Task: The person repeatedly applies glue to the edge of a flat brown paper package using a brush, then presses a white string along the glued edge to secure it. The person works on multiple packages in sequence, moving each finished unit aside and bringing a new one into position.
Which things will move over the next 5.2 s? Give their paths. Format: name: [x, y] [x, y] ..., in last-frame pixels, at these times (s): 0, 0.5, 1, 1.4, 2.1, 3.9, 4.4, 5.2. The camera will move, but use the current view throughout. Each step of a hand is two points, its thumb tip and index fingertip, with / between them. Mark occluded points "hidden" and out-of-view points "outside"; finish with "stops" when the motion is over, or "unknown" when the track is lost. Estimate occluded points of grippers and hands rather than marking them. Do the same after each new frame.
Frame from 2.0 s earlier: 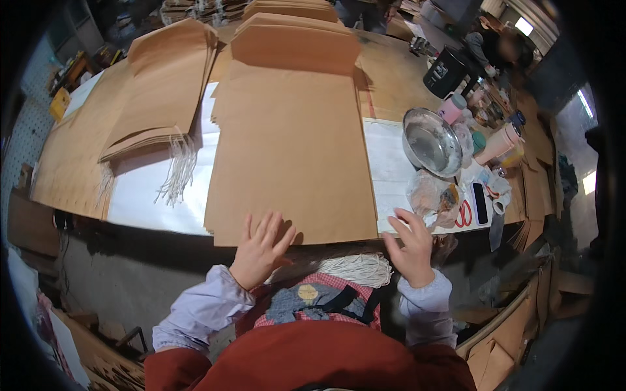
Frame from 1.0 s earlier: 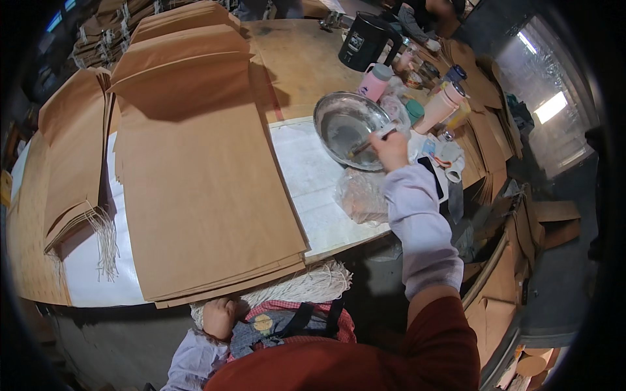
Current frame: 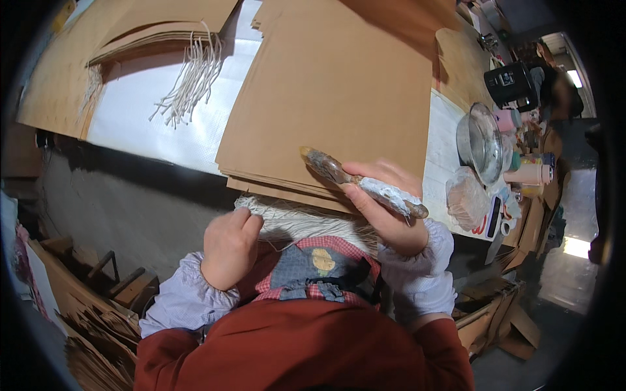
glue brush with white-wrapped handle: [357, 181] [317, 172] [414, 183] [487, 211] [477, 215] stops
flat brown paper bag: [337, 88] [337, 88] [337, 88] [337, 88] [337, 88] [354, 76] [260, 53] [151, 76]
white string: [277, 244] [275, 246] [279, 247] [293, 241] [363, 179] [413, 189] [324, 183] [184, 153]
left hand: [255, 230]/[256, 224] [261, 206]/[257, 197] [252, 202]/[255, 196] [263, 218]/[259, 218] [245, 147]/[245, 143] [257, 156]/[238, 123] [127, 161]/[130, 166] [262, 186]/[262, 178]
right hand: [350, 187]/[349, 168] [315, 176]/[316, 164] [411, 179]/[413, 187] [482, 219]/[489, 205] [421, 203]/[418, 195] [411, 191]/[421, 178] [330, 170]/[329, 151] [468, 224]/[473, 205]

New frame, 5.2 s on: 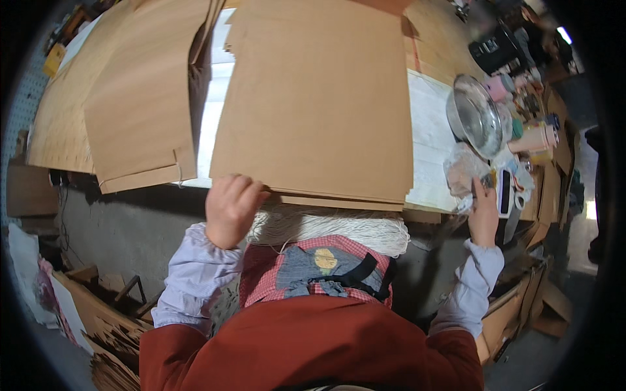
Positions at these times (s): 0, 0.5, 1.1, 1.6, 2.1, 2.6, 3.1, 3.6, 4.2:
glue brush with white-wrapped handle: [480, 187] [491, 133] [496, 133] [327, 180] [286, 170] [397, 174] [484, 184] stops
white string: hidden hidden hidden hidden hidden hidden [260, 213] [295, 232] [328, 172]
left hand: [255, 194]/[253, 186] [279, 191]/[282, 178] [283, 242]/[285, 236] [249, 239]/[251, 232] [246, 210]/[244, 201] [239, 207]/[241, 201] [239, 220]/[237, 219] [200, 218]/[201, 217] [233, 164]/[233, 159]
right hand: [476, 203]/[478, 181] [491, 128]/[490, 133] [490, 128]/[493, 136] [329, 186]/[325, 169] [285, 172]/[285, 163] [395, 166]/[400, 174] [482, 193]/[488, 177] [369, 244]/[358, 243] [397, 188]/[402, 185]

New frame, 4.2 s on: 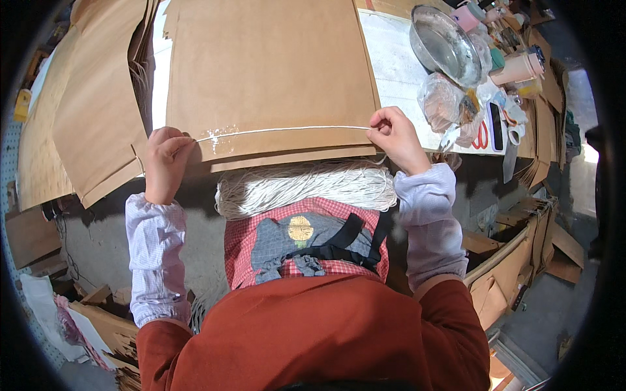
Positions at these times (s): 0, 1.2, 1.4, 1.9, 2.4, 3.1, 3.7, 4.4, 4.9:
glue brush with white-wrapped handle: [462, 117] [462, 117] [462, 117] [462, 117] [462, 117] [465, 121] [258, 126] [353, 118] [467, 117]
flat brown paper bag: [269, 64] [266, 52] [268, 42] [248, 32] [91, 85] [96, 114] stops
white string: [284, 128] [367, 133] [323, 132] [224, 139] [163, 150] [144, 163] stops
left hand: [188, 144]/[187, 139] [255, 166]/[218, 123] [219, 155]/[185, 125] [186, 155]/[186, 167] [66, 201]/[73, 201] [261, 214]/[258, 212] [239, 219]/[237, 212] [208, 181]/[207, 171] [202, 188]/[201, 190]
right hand: [369, 132]/[374, 129] [299, 148]/[322, 104] [357, 131]/[380, 110] [371, 125]/[370, 107] [159, 144]/[158, 121] [470, 135]/[468, 114] [253, 127]/[255, 125] [345, 109]/[355, 117] [466, 125]/[468, 107]

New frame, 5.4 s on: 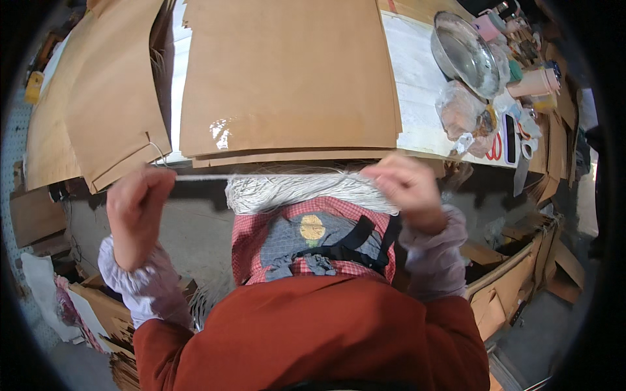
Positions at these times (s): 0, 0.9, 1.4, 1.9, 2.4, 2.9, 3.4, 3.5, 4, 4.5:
glue brush with white-wrapped handle: [476, 131] [476, 131] [476, 131] [476, 131] [476, 131] [476, 131] [476, 131] [476, 131] [481, 129] [479, 70]
flat brown paper bag: [289, 64] [289, 64] [282, 53] [283, 54] [291, 37] [247, 18] [105, 74] [106, 75] [114, 77] [114, 77]
white string: [269, 176] [303, 123] [345, 127] [382, 132] [375, 136] [367, 141] [181, 138] [177, 144] [154, 147] [154, 147]
left hand: [167, 180]/[166, 179] [207, 141]/[213, 127] [217, 142]/[212, 131] [271, 159]/[248, 111] [216, 134]/[197, 111] [182, 148]/[186, 154] [77, 183]/[81, 185] [78, 184]/[78, 189] [248, 163]/[248, 152] [255, 148]/[250, 112]
right hand: [374, 180]/[363, 175] [378, 140]/[392, 135] [365, 123]/[368, 123] [296, 154]/[310, 107] [374, 124]/[389, 112] [382, 121]/[382, 109] [176, 125]/[174, 110] [184, 158]/[180, 143] [480, 147]/[480, 124] [477, 65]/[478, 68]

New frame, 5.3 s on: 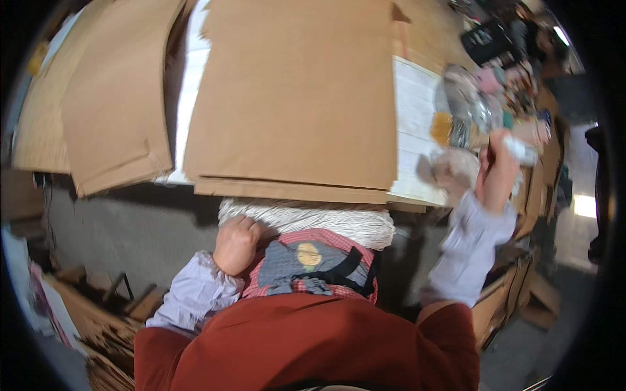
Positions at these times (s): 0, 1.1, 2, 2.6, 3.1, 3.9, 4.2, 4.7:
glue brush with white-wrapped handle: [479, 138] [368, 160] [466, 178] stops
flat brown paper bag: [293, 86] [293, 86] [293, 86] [293, 86] [293, 86] [301, 84] [305, 73] [303, 56]
white string: hidden [256, 199] [257, 249] [306, 152] [297, 157] [380, 179] [378, 176] [374, 170]
left hand: [256, 238]/[256, 233] [224, 199]/[223, 189] [211, 249]/[206, 249] [209, 146]/[209, 144] [212, 166]/[229, 150] [276, 183]/[252, 133] [225, 154]/[210, 126] [230, 157]/[215, 129]
right hand: [489, 133]/[486, 142] [365, 157]/[369, 162] [318, 244]/[310, 231] [377, 171]/[385, 168] [371, 178]/[373, 164] [320, 171]/[349, 139] [370, 166]/[395, 151] [379, 165]/[391, 152]

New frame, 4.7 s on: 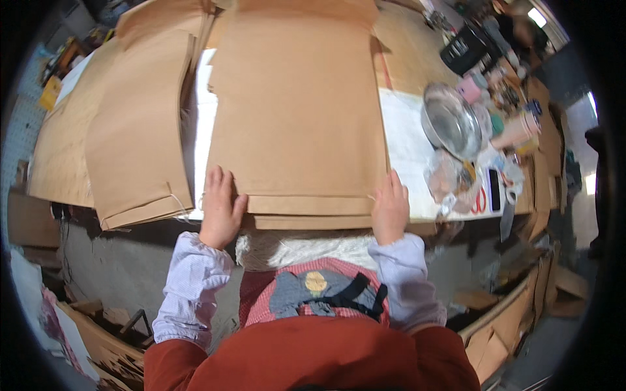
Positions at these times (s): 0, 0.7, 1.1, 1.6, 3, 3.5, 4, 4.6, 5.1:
glue brush with white-wrapped handle: [459, 190] [459, 190] [459, 190] [459, 190] [467, 134] [483, 131] [376, 173] [270, 191] [274, 183]
flat brown paper bag: [296, 103] [239, 107] [125, 124] [142, 115] stops
white string: [372, 197] [326, 209] [204, 193] [213, 215] [221, 185] [221, 185] [178, 218] [177, 211] [177, 211]
left hand: [242, 197]/[227, 173] [159, 213]/[159, 220] [81, 217]/[88, 220] [141, 197]/[121, 186] [276, 264]/[280, 255] [270, 268]/[271, 264] [240, 249]/[222, 245] [265, 270]/[265, 263] [246, 235]/[241, 232]
right hand: [377, 192]/[386, 178] [342, 187]/[340, 175] [196, 169]/[197, 165] [269, 242]/[265, 222] [466, 126]/[468, 129] [470, 124]/[485, 135] [404, 170]/[402, 159] [281, 196]/[281, 184] [277, 183]/[282, 182]

